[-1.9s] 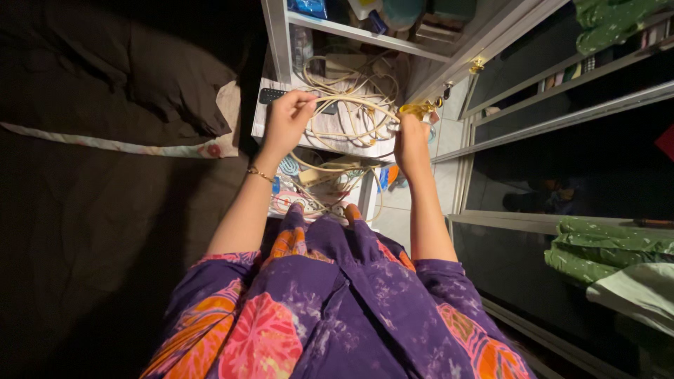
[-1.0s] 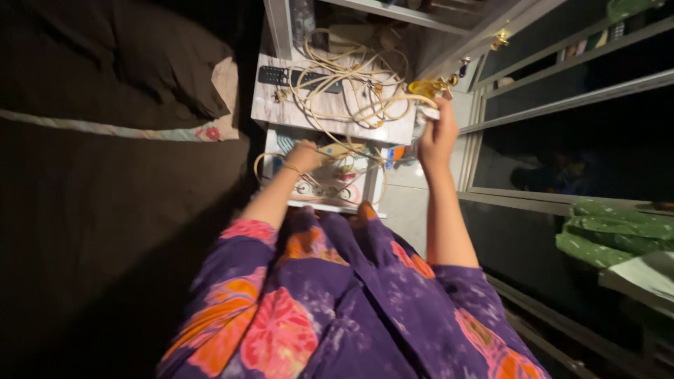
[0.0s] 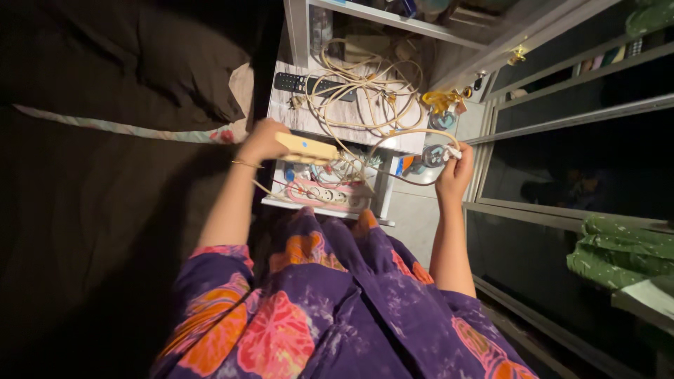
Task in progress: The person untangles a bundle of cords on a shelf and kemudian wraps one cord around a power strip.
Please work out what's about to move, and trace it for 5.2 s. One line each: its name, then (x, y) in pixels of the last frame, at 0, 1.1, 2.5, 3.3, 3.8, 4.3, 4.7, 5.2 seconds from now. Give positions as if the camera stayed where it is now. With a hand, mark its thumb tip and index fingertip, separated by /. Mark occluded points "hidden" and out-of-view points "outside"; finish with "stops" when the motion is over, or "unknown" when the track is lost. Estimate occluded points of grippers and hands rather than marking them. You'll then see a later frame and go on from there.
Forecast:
cream four-socket power strip: (305, 148) (344, 122) (339, 130) stops
beige power strip cord: (405, 133) (416, 162) (427, 179) (467, 150) (446, 169) (411, 210) (422, 191) (421, 195)
small white wipe: (453, 153) (459, 181) (469, 182) (564, 177) (531, 189) (492, 214) (535, 211) (560, 212)
left hand: (284, 151)/(287, 141) (345, 123)/(329, 106) (402, 189)/(391, 190) (325, 230)/(329, 206) (323, 213)/(318, 202) (342, 196)/(337, 194) (351, 217)/(341, 187) (307, 206)/(284, 200)
right hand: (453, 152)/(450, 147) (460, 181)/(458, 172) (469, 188)/(474, 187) (564, 181)/(557, 175) (532, 197)/(527, 189) (490, 216)/(477, 215) (529, 216)/(513, 212) (552, 217)/(538, 213)

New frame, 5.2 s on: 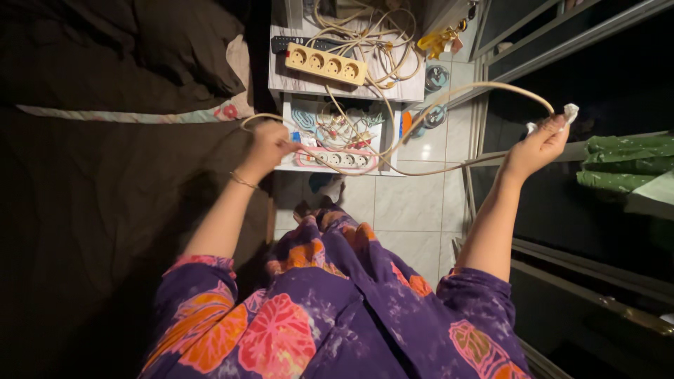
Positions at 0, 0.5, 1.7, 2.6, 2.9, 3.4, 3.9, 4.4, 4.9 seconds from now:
beige power strip cord: (421, 118) (401, 16) (400, 76) (401, 44) (410, 58) (392, 75) (399, 69) (400, 73) (390, 77)
small white wipe: (568, 113) (525, 81) hidden (433, 105) (458, 89) (450, 88) (441, 86) (436, 81) (439, 77)
left hand: (305, 148)/(280, 145) (274, 64)/(271, 83) (391, 79)/(383, 83) (356, 47)/(354, 47) (362, 71)/(362, 68) (388, 90)/(386, 89) (364, 72)/(362, 74) (367, 81)/(362, 80) (385, 87)/(382, 86)
right hand: (560, 119)/(545, 119) (521, 86)/(505, 95) (419, 84)/(419, 64) (433, 110)/(434, 97) (452, 95)/(457, 79) (404, 90)/(397, 81) (443, 100)/(443, 81) (436, 89)/(438, 73) (401, 90)/(395, 80)

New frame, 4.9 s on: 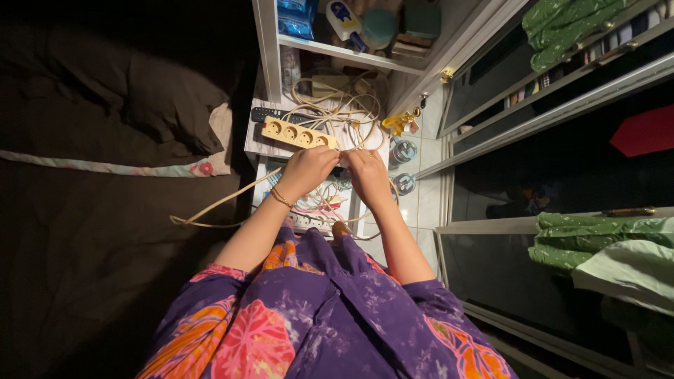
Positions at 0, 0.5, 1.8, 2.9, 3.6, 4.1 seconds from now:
beige power strip cord: (340, 154) (347, 134) (341, 136) (334, 141) (348, 133) (326, 127)
small white wipe: (384, 156) (388, 154) (360, 143) hidden (387, 157) hidden
left hand: (336, 161)/(334, 161) (306, 134)/(304, 132) (320, 138)/(315, 137) (330, 147)/(327, 145) (309, 132)/(303, 130) (317, 129)/(311, 127)
right hand: (350, 165)/(344, 156) (390, 163)/(389, 152) (361, 148)/(360, 138) (342, 152)/(337, 143) (388, 167)/(388, 153) (343, 135)/(336, 124)

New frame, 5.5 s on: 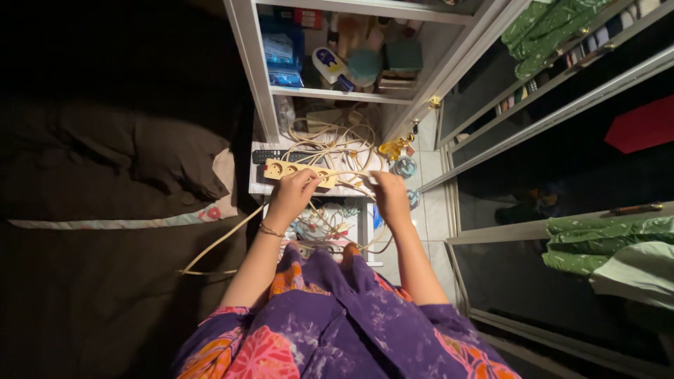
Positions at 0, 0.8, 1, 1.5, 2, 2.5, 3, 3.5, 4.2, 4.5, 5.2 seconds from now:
beige power strip cord: (345, 173) (338, 178) (343, 170) (348, 181) (335, 185) (344, 178) (346, 175) (326, 188) (335, 171) (338, 171) (323, 173)
small white wipe: (372, 179) (375, 181) (376, 182) (376, 186) (374, 188) (373, 189) (382, 191) (380, 192) (376, 193) (371, 192) (368, 186)
left hand: (319, 180)/(314, 180) (318, 181)/(316, 178) (307, 175)/(304, 174) (319, 186)/(315, 185) (332, 190)/(328, 188) (315, 181)/(310, 180) (310, 181)/(306, 181) (324, 191)/(323, 187) (294, 170)/(290, 168) (298, 171)/(295, 170) (318, 178)/(317, 175)
right hand: (374, 184)/(371, 172) (357, 185)/(354, 175) (375, 188)/(375, 180) (377, 192)/(376, 181) (340, 193)/(337, 184) (377, 196)/(374, 185) (383, 199)/(383, 185) (333, 196)/(328, 186) (377, 201)/(376, 188) (373, 204)/(372, 185) (328, 183)/(324, 174)

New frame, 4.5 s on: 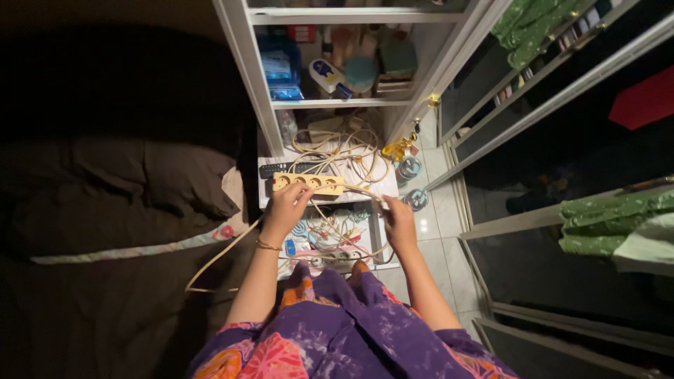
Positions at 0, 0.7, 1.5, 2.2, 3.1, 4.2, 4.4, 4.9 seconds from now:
beige power strip cord: (350, 187) (336, 192) (343, 178) (346, 195) (355, 194) (336, 213) (339, 215) (354, 202)
small white wipe: (383, 204) (380, 198) (377, 191) hidden (408, 201) hidden hidden (401, 206)
left hand: (311, 191)/(308, 191) (332, 197)/(330, 194) (307, 184)/(304, 182) (343, 202)/(341, 195) (304, 203)/(301, 202) (331, 219)/(327, 220) (333, 220)/(327, 220) (310, 206)/(303, 206)
right hand: (387, 216)/(384, 198) (342, 201)/(337, 192) (380, 201)/(375, 188) (358, 200)/(351, 196) (412, 207)/(407, 198) (340, 220)/(335, 213) (350, 222)/(345, 214) (405, 210)/(401, 202)

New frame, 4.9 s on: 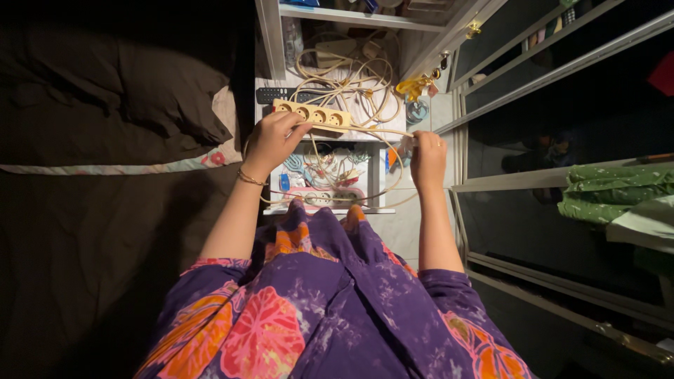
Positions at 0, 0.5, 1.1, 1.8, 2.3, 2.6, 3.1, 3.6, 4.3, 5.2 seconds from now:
beige power strip cord: (361, 128) (351, 136) (353, 140) (362, 143) (365, 145) (359, 155) (353, 147) (361, 150) (376, 120) (369, 131)
left hand: (310, 126)/(301, 126) (336, 140)/(327, 140) (345, 144)/(332, 145) (350, 145)/(347, 144) (329, 141)/(317, 145) (336, 148)/(323, 147) (351, 162)/(348, 158) (340, 151)/(329, 153) (333, 131)/(322, 138) (334, 128)/(324, 134)
right hand: (416, 146)/(413, 135) (374, 147)/(366, 134) (370, 150)/(364, 138) (378, 153)/(375, 141) (403, 148)/(402, 142) (387, 147)/(388, 160) (352, 145)/(364, 155) (384, 143)/(391, 155) (420, 138)/(414, 150) (416, 140)/(410, 148)

